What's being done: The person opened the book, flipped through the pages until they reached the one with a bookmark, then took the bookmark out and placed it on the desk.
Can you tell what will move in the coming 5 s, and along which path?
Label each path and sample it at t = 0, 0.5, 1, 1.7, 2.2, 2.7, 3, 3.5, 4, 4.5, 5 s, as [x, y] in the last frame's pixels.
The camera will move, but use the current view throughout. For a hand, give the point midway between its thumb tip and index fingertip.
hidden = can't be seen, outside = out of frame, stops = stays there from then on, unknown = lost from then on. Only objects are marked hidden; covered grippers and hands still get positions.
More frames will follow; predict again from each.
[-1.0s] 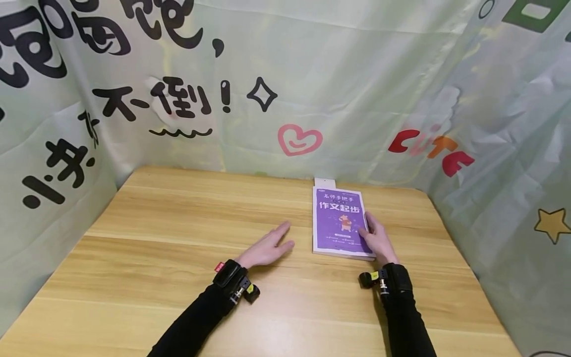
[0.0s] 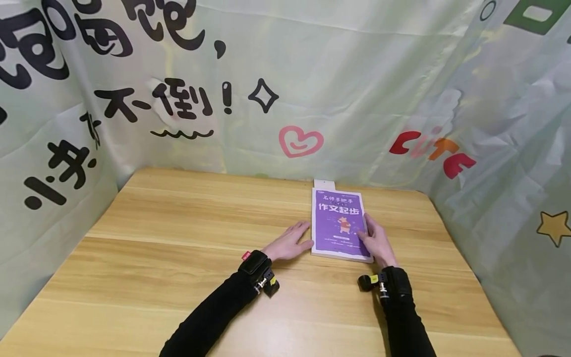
purple paperback book: [341, 225] [325, 226] [310, 232] [298, 243] [293, 247] stops
left hand: [316, 232] [307, 235] [293, 245] [278, 258] [274, 265] [272, 269] [276, 271] [283, 280] stops
right hand: [368, 222] [352, 227] [336, 236] [323, 249] [319, 255] [318, 258] [313, 261] [308, 281] stops

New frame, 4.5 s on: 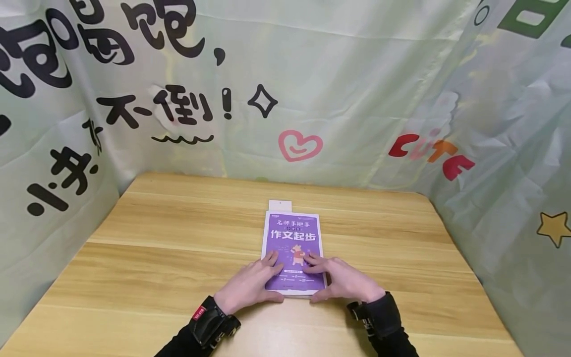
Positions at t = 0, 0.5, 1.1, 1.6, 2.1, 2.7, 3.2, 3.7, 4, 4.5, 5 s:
purple paperback book: [293, 254] [293, 254] [293, 254] [292, 254] [291, 254] [290, 254] [280, 251] [272, 250] [267, 250] stops
left hand: [288, 282] [288, 282] [287, 284] [288, 272] [288, 262] [276, 252] [255, 244] [249, 250] [253, 253] [261, 258] [267, 262]
right hand: [310, 287] [312, 287] [310, 271] [309, 249] [303, 246] [279, 257] [271, 274] [267, 280] [269, 281] [279, 275] [289, 274]

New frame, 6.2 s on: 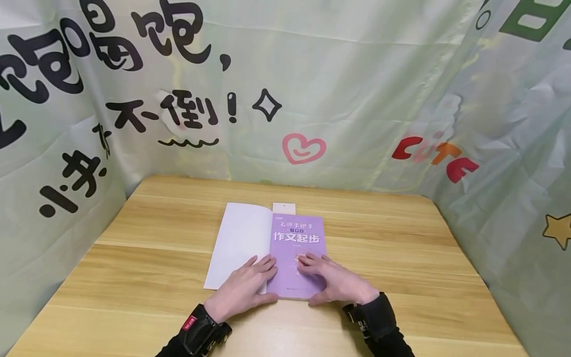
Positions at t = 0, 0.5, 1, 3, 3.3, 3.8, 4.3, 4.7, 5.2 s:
right hand: [308, 288] [310, 289] [309, 283] [293, 244] [283, 245] [268, 252] [264, 259] [263, 267] unknown

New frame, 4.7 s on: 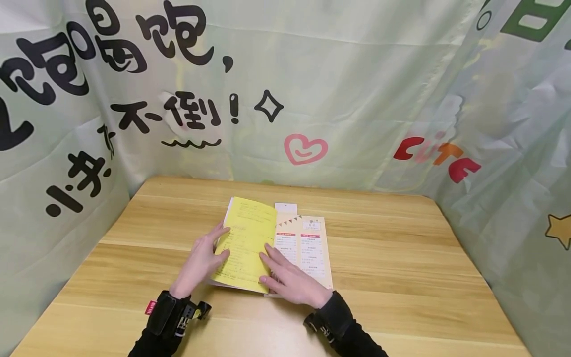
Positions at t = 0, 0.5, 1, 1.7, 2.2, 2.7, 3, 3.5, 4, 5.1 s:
left hand: [233, 241] [241, 249] [257, 261] [268, 268] [275, 277] [282, 288] stops

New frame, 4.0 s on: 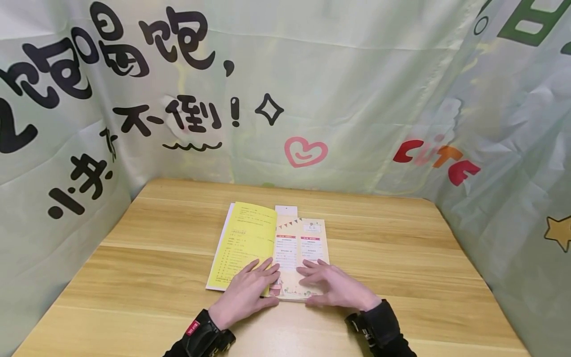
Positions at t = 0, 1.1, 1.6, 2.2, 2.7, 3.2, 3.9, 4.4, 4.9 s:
left hand: [284, 289] [285, 290] [286, 295] [286, 283] [287, 271] [280, 257] [259, 242] [243, 237] [234, 238]
right hand: [308, 296] [309, 275] [312, 259] [311, 250] [303, 244] [298, 240] [281, 252] [272, 268] [266, 281]

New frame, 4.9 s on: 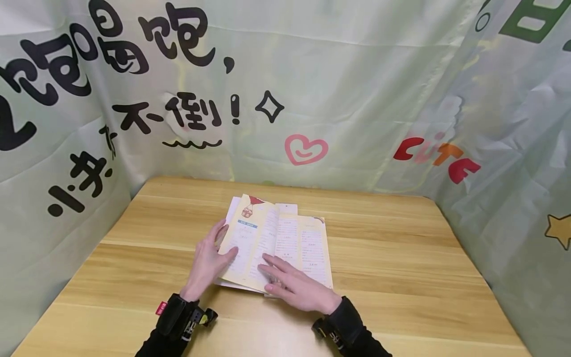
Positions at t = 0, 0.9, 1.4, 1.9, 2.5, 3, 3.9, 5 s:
left hand: [235, 236] [256, 253] [266, 261] [277, 276] [285, 289] [286, 289] [284, 294] [281, 267]
right hand: [267, 279] [266, 284] [285, 285] [299, 291] [302, 292] [308, 287] [311, 260] [291, 236]

